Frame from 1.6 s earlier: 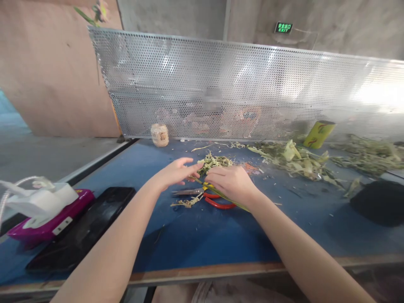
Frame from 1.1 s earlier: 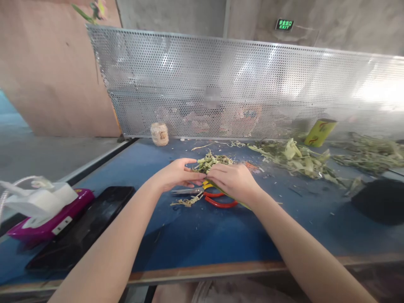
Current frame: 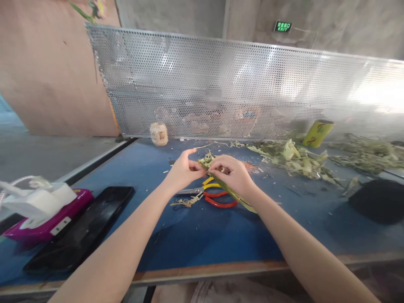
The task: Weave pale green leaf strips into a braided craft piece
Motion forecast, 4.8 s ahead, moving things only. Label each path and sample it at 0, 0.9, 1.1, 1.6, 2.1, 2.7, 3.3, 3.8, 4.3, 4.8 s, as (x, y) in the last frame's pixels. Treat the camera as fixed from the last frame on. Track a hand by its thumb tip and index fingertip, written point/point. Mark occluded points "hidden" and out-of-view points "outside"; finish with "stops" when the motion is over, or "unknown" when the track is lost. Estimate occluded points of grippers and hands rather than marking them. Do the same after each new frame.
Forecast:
pale green leaf strip braid: (225, 187) (229, 186) (230, 184) (231, 183) (232, 183) (233, 186) (233, 188) stops
left hand: (208, 172)/(198, 151) (211, 172)/(204, 144) (210, 172)/(208, 142) (211, 170)/(206, 138) (209, 170)/(206, 135) (210, 170)/(216, 145) (210, 168)/(206, 139) (211, 167)/(202, 134) (213, 168)/(200, 132) (210, 167)/(198, 134)
right hand: (212, 171)/(211, 174) (217, 170)/(217, 169) (217, 169)/(219, 159) (217, 168)/(214, 169) (218, 167)/(213, 166) (218, 169)/(213, 170) (217, 168)/(213, 171) (217, 167)/(213, 166) stops

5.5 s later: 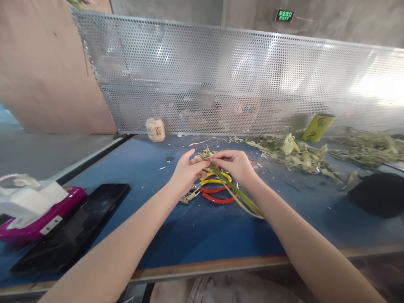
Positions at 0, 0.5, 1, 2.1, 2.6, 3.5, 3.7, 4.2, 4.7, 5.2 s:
left hand: (209, 163)/(196, 148) (210, 163)/(190, 145) (209, 163)/(198, 149) (211, 163)/(206, 151) (211, 163)/(208, 154) (209, 159)/(192, 144) (211, 161)/(191, 141) (212, 158)/(187, 138) (211, 159)/(208, 152) (210, 160)/(188, 148)
right hand: (211, 161)/(209, 160) (212, 161)/(208, 159) (213, 162)/(209, 161) (220, 162)/(211, 163) (218, 160)/(212, 161) (217, 159)/(213, 159) (217, 159)/(213, 159) (218, 159)/(212, 159) (219, 160)/(213, 160) (220, 161)/(215, 162)

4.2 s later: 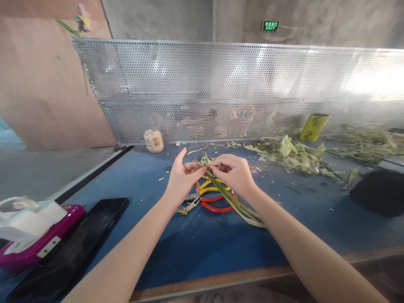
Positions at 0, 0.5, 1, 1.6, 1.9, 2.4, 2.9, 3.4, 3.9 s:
pale green leaf strip braid: (226, 195) (226, 196) (227, 197) (227, 197) (228, 198) (230, 192) (226, 185) stops
left hand: (208, 168)/(184, 148) (207, 168)/(204, 161) (207, 170)/(186, 157) (206, 170)/(181, 156) (207, 170)/(180, 154) (208, 169)/(178, 152) (206, 168)/(185, 152) (206, 167)/(185, 151) (202, 167)/(187, 150)

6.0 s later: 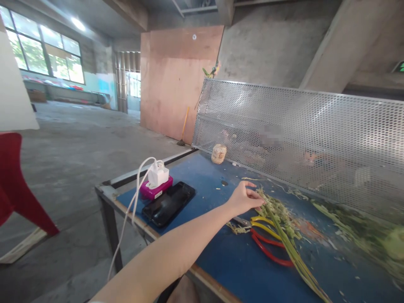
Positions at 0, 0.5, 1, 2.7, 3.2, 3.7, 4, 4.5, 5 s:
pale green leaf strip braid: (283, 236) (288, 242) (284, 234) (286, 254) (288, 258) (286, 199) (277, 183) (292, 199) (281, 199)
left hand: (266, 203)/(256, 189) (265, 196)/(252, 184) (266, 192)/(253, 182) (254, 213)/(268, 204) (258, 223)/(276, 211) (262, 206)/(267, 191) (262, 199)/(262, 186) (270, 207)/(273, 197) (260, 192)/(258, 183)

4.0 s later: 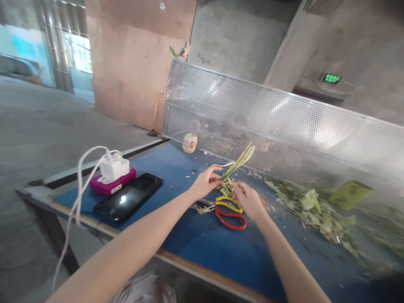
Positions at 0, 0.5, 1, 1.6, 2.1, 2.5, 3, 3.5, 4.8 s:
pale green leaf strip braid: (234, 167) (244, 179) (237, 181) (239, 184) (232, 184) stops
left hand: (222, 182)/(223, 172) (228, 189)/(231, 180) (221, 177)/(220, 169) (233, 190)/(228, 173) (231, 186)/(230, 179) (230, 188)/(229, 178) (232, 190)/(231, 179) (226, 177)/(224, 171) (225, 182)/(225, 173)
right hand: (234, 185)/(232, 190) (235, 185)/(235, 190) (244, 181)/(241, 183) (243, 185)/(239, 183) (245, 184)/(238, 181) (240, 185)/(235, 182) (239, 187)/(242, 186) (247, 183)/(251, 184) (235, 183)/(229, 193)

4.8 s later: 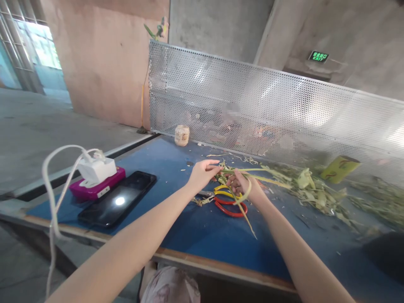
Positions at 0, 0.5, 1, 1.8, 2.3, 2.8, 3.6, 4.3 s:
left hand: (222, 170)/(221, 162) (225, 169)/(220, 161) (215, 160)/(214, 158) (220, 168)/(212, 160) (224, 171)/(217, 163) (227, 178)/(219, 163) (224, 173)/(215, 162) (224, 169)/(212, 159)
right hand: (232, 170)/(227, 181) (230, 176)/(227, 184) (237, 167)/(228, 173) (233, 174)/(229, 172) (231, 174)/(229, 171) (229, 174)/(229, 180) (229, 178)/(224, 174) (230, 177)/(225, 176)

